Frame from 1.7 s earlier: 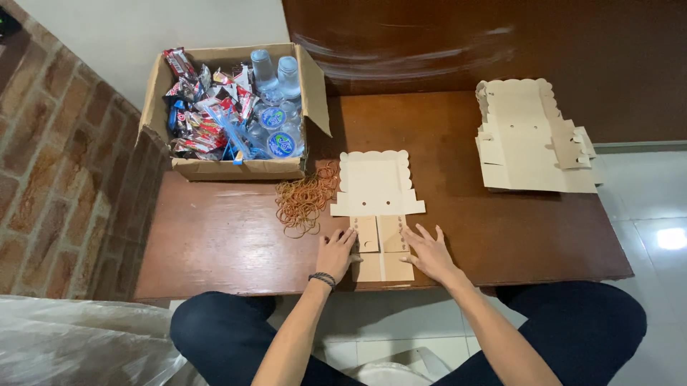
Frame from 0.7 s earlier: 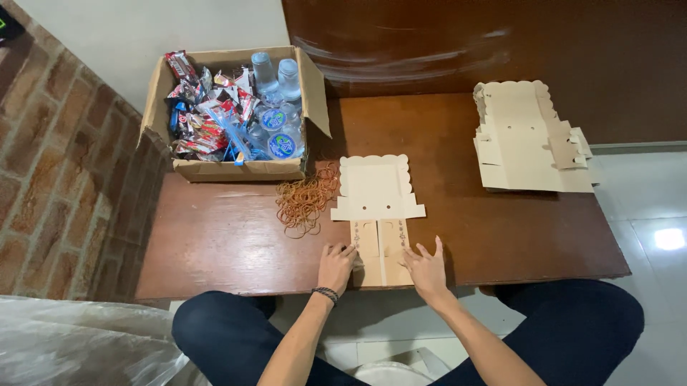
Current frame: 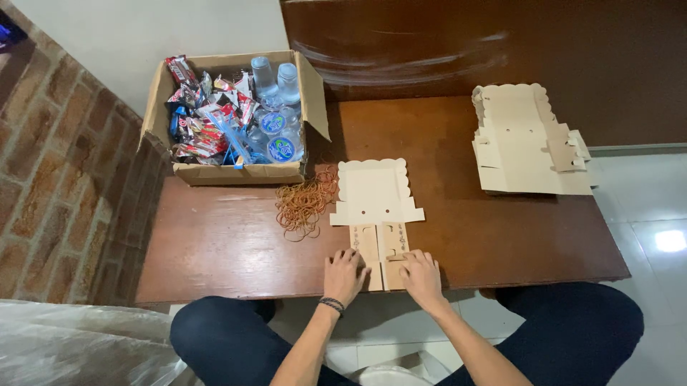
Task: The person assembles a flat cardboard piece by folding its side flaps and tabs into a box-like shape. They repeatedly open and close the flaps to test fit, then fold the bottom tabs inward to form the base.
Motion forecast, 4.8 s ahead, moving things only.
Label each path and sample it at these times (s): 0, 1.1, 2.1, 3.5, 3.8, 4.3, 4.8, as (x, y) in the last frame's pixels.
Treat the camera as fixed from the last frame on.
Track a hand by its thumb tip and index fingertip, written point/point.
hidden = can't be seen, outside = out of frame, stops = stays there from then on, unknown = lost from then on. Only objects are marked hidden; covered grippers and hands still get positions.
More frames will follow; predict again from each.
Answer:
scalloped cardboard box blank: (378, 224) (382, 234) (382, 240) stops
left hand: (368, 270)/(359, 257) (374, 310)/(365, 262) (363, 261)/(360, 267) (360, 263)/(343, 229) (362, 263)/(352, 226) (357, 256)/(357, 217) (356, 258)/(357, 226)
right hand: (402, 267)/(402, 258) (408, 274)/(402, 252) (406, 259)/(408, 257) (399, 257)/(410, 234) (400, 256)/(403, 226) (399, 258)/(401, 220) (400, 258)/(401, 229)

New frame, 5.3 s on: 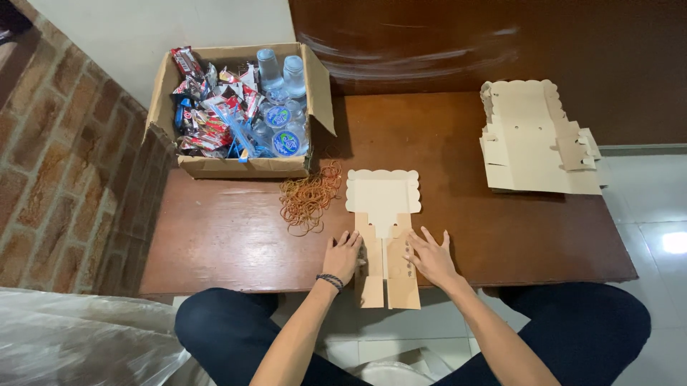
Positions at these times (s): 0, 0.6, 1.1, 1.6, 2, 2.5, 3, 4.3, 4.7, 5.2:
scalloped cardboard box blank: (384, 238) (384, 250) (382, 250) (382, 250) (383, 250) (383, 251) (384, 252) (383, 249) stops
left hand: (360, 259)/(360, 237) (367, 264)/(361, 252) (354, 242)/(353, 248) (357, 243)/(328, 218) (356, 243)/(346, 224) (357, 242)/(355, 211) (347, 233)/(349, 198) (356, 237)/(351, 221) (352, 237)/(354, 226) (351, 245)/(345, 230)
right hand: (405, 256)/(406, 239) (403, 255)/(403, 251) (403, 244)/(410, 234) (402, 242)/(415, 221) (402, 243)/(407, 219) (401, 243)/(404, 208) (404, 245)/(404, 199) (402, 240)/(405, 220) (403, 241)/(407, 230) (414, 237)/(415, 220)

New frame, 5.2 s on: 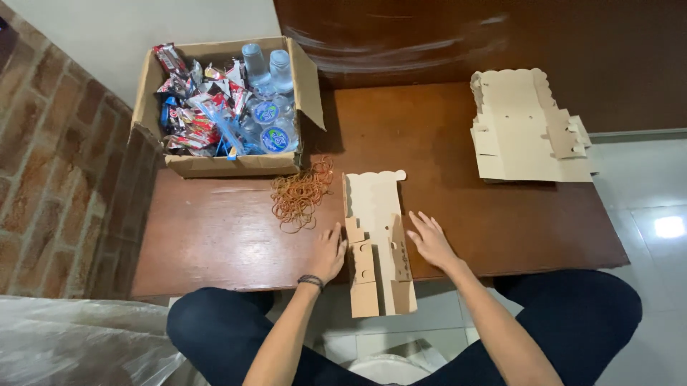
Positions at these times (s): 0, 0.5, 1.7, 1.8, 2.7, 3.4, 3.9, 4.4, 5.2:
scalloped cardboard box blank: (378, 241) (376, 243) (377, 224) stops
left hand: (345, 241)/(339, 227) (342, 304)/(346, 265) (370, 287)/(363, 277) (373, 296)/(371, 273) (355, 299)/(358, 273) (353, 291)/(358, 266) (356, 277)/(361, 262) (361, 272)/(363, 272) (363, 262)/(361, 263)
right hand: (408, 231)/(408, 214) (415, 312)/(409, 255) (402, 282)/(399, 266) (397, 283)/(394, 265) (404, 291)/(394, 254) (410, 290)/(397, 254) (407, 290)/(394, 260) (411, 275)/(398, 264) (405, 267)/(401, 259)

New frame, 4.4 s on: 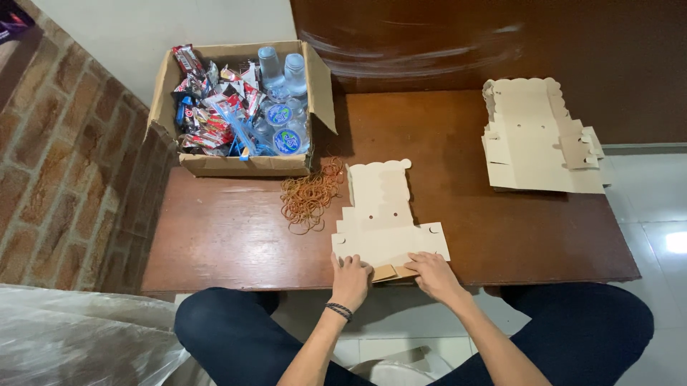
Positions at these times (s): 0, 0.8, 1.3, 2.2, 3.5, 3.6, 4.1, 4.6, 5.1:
left hand: (367, 273)/(369, 273) (370, 263)/(367, 264) (366, 257)/(362, 252) (361, 264)/(368, 253) (354, 267)/(367, 251) (355, 265)/(366, 252) (368, 264)/(368, 248) stops
right hand: (418, 278)/(405, 266) (412, 269)/(409, 261) (411, 261)/(423, 262) (368, 284)/(378, 258) (390, 287)/(409, 252) (394, 285)/(413, 252) (394, 274)/(416, 250) (393, 266)/(413, 246) (404, 221)/(417, 205)

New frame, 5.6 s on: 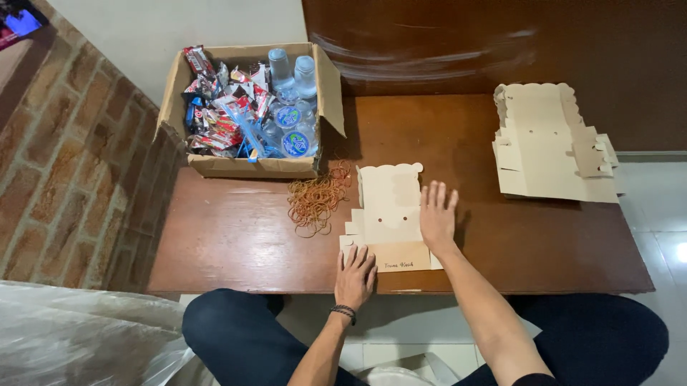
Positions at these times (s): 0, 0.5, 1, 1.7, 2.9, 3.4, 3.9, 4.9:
scalloped cardboard box blank: (393, 225) (393, 225) (394, 224) (397, 223) (399, 246) (399, 250) (398, 257) (397, 262)
right hand: (426, 210)/(426, 189) (403, 211)/(403, 197) (365, 225)/(348, 206) (419, 200)/(442, 184) (432, 245)/(421, 244) (430, 262)/(420, 253) (437, 277)/(425, 252) (397, 261)/(402, 242)

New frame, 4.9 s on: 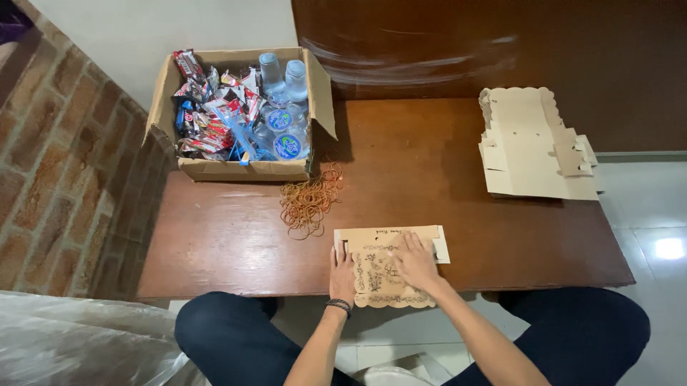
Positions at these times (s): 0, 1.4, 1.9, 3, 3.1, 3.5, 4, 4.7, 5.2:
scalloped cardboard box blank: (391, 262) (391, 262) (391, 261) (391, 268) (391, 263) (386, 252) (384, 241) stops
left hand: (362, 264)/(362, 246) (364, 264)/(363, 249) (364, 266)/(362, 250) (377, 279)/(364, 260) (373, 289)/(364, 254) (369, 274)/(362, 262) (369, 274)/(363, 257) stops
right hand: (391, 260)/(396, 242) (365, 253)/(372, 234) (380, 270)/(385, 236) (393, 310)/(380, 272) (396, 298)/(382, 271) (416, 244)/(411, 246) (407, 216)/(400, 221) (382, 255)/(388, 223) (356, 248)/(366, 226)

